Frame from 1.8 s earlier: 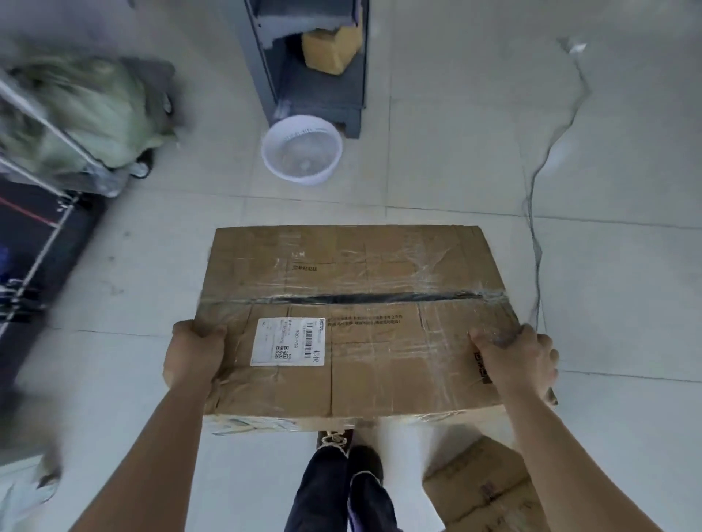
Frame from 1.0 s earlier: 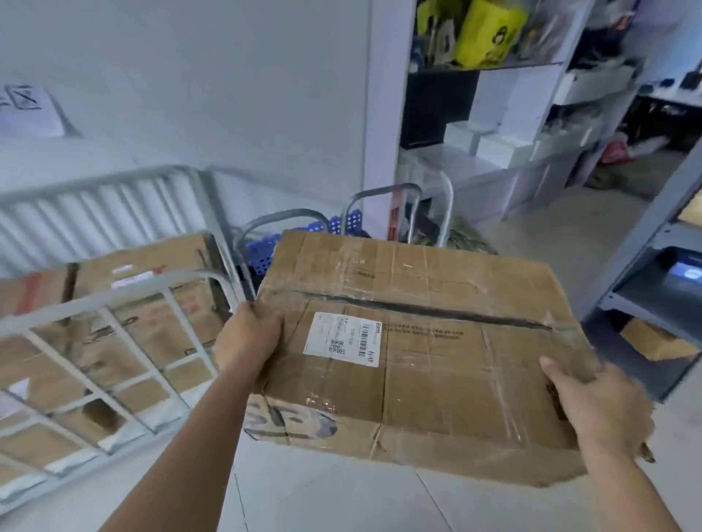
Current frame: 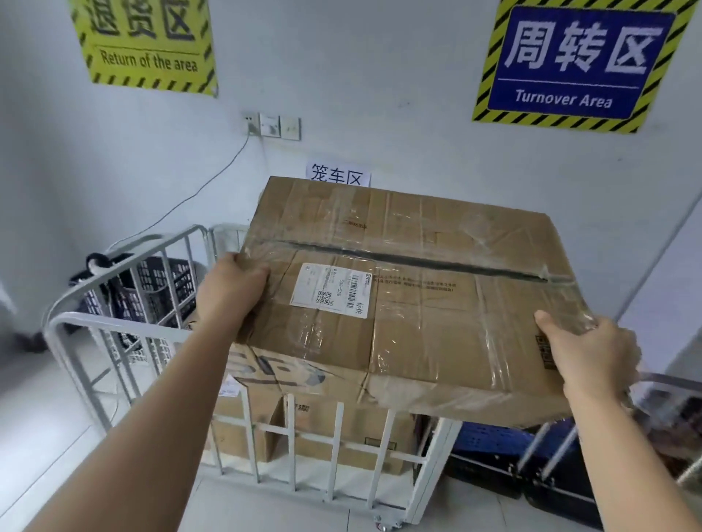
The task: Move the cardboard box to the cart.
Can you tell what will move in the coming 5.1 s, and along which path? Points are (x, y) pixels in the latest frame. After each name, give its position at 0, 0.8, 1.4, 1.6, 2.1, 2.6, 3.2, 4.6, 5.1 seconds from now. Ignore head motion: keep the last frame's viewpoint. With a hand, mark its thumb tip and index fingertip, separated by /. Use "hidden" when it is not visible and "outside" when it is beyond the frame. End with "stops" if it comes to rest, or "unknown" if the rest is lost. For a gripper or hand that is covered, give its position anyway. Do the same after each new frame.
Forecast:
large worn taped cardboard box: (406, 296) (205, 229) (204, 245) (198, 258) (194, 288) (205, 323) (215, 345) (208, 306) (208, 306)
left hand: (265, 261)/(241, 255) (127, 214)/(113, 212) (146, 236)/(131, 242) (153, 249)/(136, 255) (156, 279)/(139, 282) (158, 318)/(146, 316) (149, 352)/(147, 343) (246, 271)/(257, 265) (279, 275)/(294, 275)
right hand: (537, 308)/(575, 330) (309, 241)/(334, 252) (276, 248)/(295, 259) (275, 265)/(291, 274) (260, 305)/(275, 312) (260, 340)/(278, 345) (258, 368)/(282, 352) (275, 302)/(291, 298) (265, 339)/(291, 338)

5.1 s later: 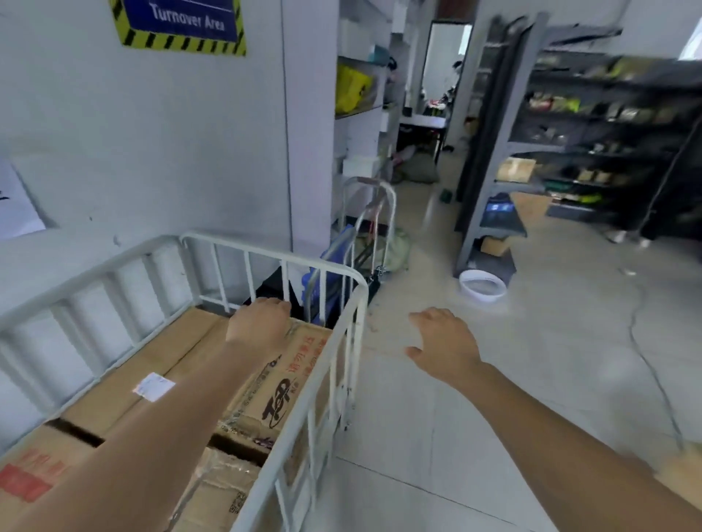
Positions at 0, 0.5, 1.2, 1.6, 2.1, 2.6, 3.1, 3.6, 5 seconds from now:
small narrow cardboard box with white label: (682, 474) (682, 474) (682, 474) (682, 474) (682, 474) outside outside outside (509, 287)
left hand: (279, 324)/(285, 309) (506, 320)/(507, 306) outside outside outside outside outside outside (512, 317)/(476, 323)
right hand: (404, 341)/(409, 316) (674, 384)/(683, 356) outside outside outside outside outside outside (534, 276)/(519, 276)

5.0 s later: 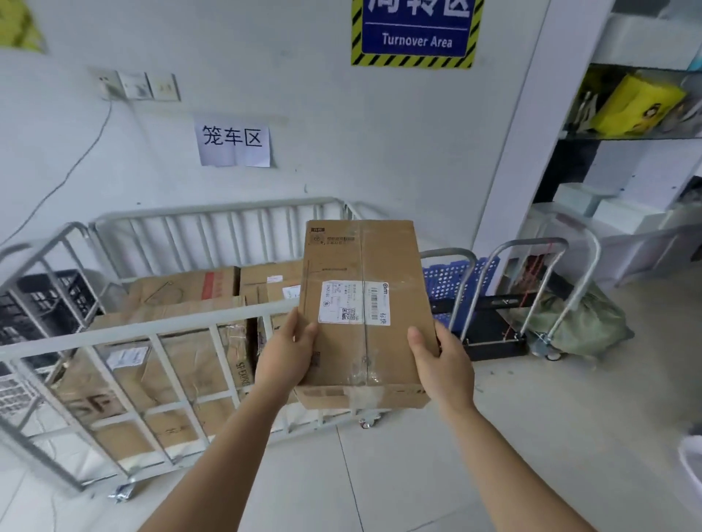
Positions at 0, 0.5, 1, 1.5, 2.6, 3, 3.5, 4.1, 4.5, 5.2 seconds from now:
small narrow cardboard box with white label: (362, 307) (284, 250) (196, 231) (157, 224) (132, 251) (136, 275) (137, 281) (133, 274) (133, 274) hidden
left hand: (312, 317)/(292, 303) (243, 261)/(224, 257) (160, 239)/(152, 242) (126, 232)/(114, 234) (103, 261)/(97, 259) (109, 288)/(105, 284) (111, 296)/(108, 293) (135, 263)/(135, 256) (162, 222)/(168, 216) (243, 219)/(258, 210)
right hand: (414, 326)/(415, 322) (322, 251)/(324, 256) (229, 228)/(238, 234) (184, 220)/(198, 225) (150, 256)/(164, 253) (151, 280)/(166, 277) (154, 290)/(168, 285) (161, 258)/(172, 255) (195, 227)/(206, 221) (258, 248)/(283, 238)

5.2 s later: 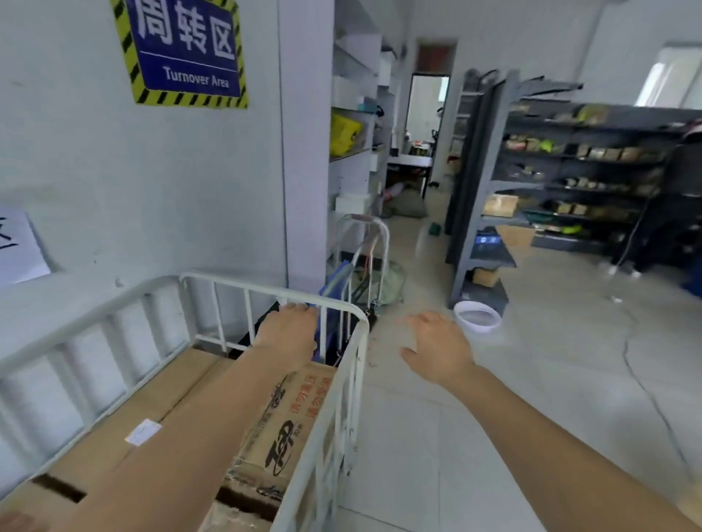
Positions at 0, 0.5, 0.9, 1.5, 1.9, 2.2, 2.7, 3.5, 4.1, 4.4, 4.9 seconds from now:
CHANDO cardboard box: hidden outside outside outside outside outside outside outside (675, 383) (598, 351) (497, 328)
left hand: (308, 335)/(312, 314) (527, 355)/(523, 334) (700, 400)/(695, 379) outside outside outside outside outside (662, 379)/(645, 377) (604, 361)/(578, 361) (508, 353)/(480, 359)
right hand: (402, 343)/(405, 318) (653, 408)/(665, 382) outside outside outside outside outside outside outside (662, 336)/(659, 338) (541, 305)/(536, 302)

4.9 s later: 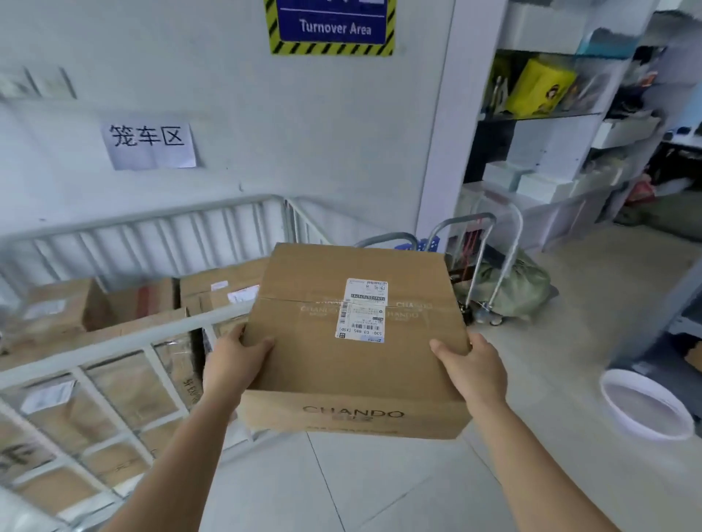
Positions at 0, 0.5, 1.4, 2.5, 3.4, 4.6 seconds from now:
CHANDO cardboard box: (356, 329) (290, 243) (236, 203) (248, 234) (252, 256) (245, 217)
left hand: (271, 331)/(251, 320) (219, 252)/(200, 251) (187, 211)/(176, 217) (218, 248)/(205, 247) (227, 276)/(212, 272) (246, 217)/(245, 212)
right hand: (433, 338)/(449, 338) (347, 233)/(361, 235) (270, 196)/(281, 193) (275, 236)/(284, 230) (282, 263)/(294, 252) (285, 214)/(292, 206)

